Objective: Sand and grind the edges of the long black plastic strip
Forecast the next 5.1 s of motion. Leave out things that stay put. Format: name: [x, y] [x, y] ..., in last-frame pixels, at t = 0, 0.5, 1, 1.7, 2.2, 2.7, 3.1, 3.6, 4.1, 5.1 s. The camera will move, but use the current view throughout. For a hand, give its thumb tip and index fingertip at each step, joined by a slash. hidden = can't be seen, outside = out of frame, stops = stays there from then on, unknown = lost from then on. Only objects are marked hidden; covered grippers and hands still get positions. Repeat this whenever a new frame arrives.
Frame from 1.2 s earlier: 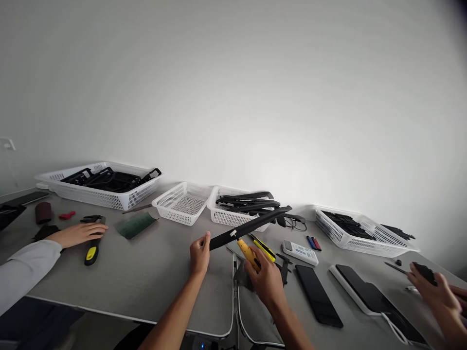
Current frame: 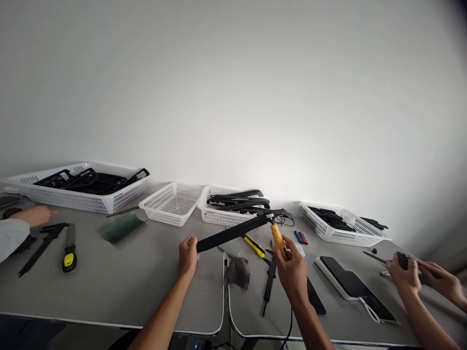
yellow rotary grinder: [279, 241] [284, 240] [266, 246] [233, 260] [242, 256] [260, 253] [270, 248] [280, 253] [270, 248] [267, 251]
right hand: [274, 244]/[279, 237] [280, 243]/[285, 236] [262, 249]/[266, 241] [231, 265]/[232, 252] [239, 262]/[243, 253] [255, 249]/[257, 246] [268, 241]/[267, 242] [281, 244]/[279, 248] [269, 242]/[269, 241] [266, 245]/[265, 247]

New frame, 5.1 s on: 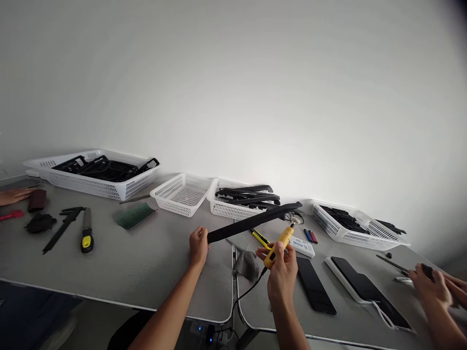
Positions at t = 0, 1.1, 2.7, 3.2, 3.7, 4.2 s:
long black plastic strip: [252, 221] [250, 216] [236, 210] [239, 205] [241, 208] [234, 210]
yellow rotary grinder: [279, 247] [232, 267] [264, 270] stops
left hand: [207, 231]/[204, 239] [205, 230]/[204, 238] [211, 223]/[207, 234] [216, 229]/[210, 229] [215, 233]/[213, 221] [214, 228]/[213, 235]
right hand: [278, 240]/[276, 242] [233, 262]/[229, 260] [264, 276]/[266, 265] [261, 278]/[266, 269] [279, 284]/[280, 273] [289, 286]/[289, 279]

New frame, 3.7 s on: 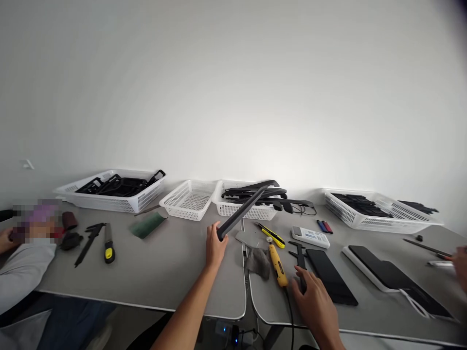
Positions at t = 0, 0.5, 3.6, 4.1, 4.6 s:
long black plastic strip: [246, 206] [239, 209] hidden hidden [195, 249]
gray sandpaper piece: [257, 262] [257, 262] [224, 276] [258, 240] [242, 260]
left hand: [224, 234]/[220, 222] [222, 229]/[222, 236] unknown
right hand: [293, 279]/[293, 268] [304, 279]/[305, 273] [238, 280]/[229, 257] [255, 253]/[248, 238] [294, 265]/[294, 258]

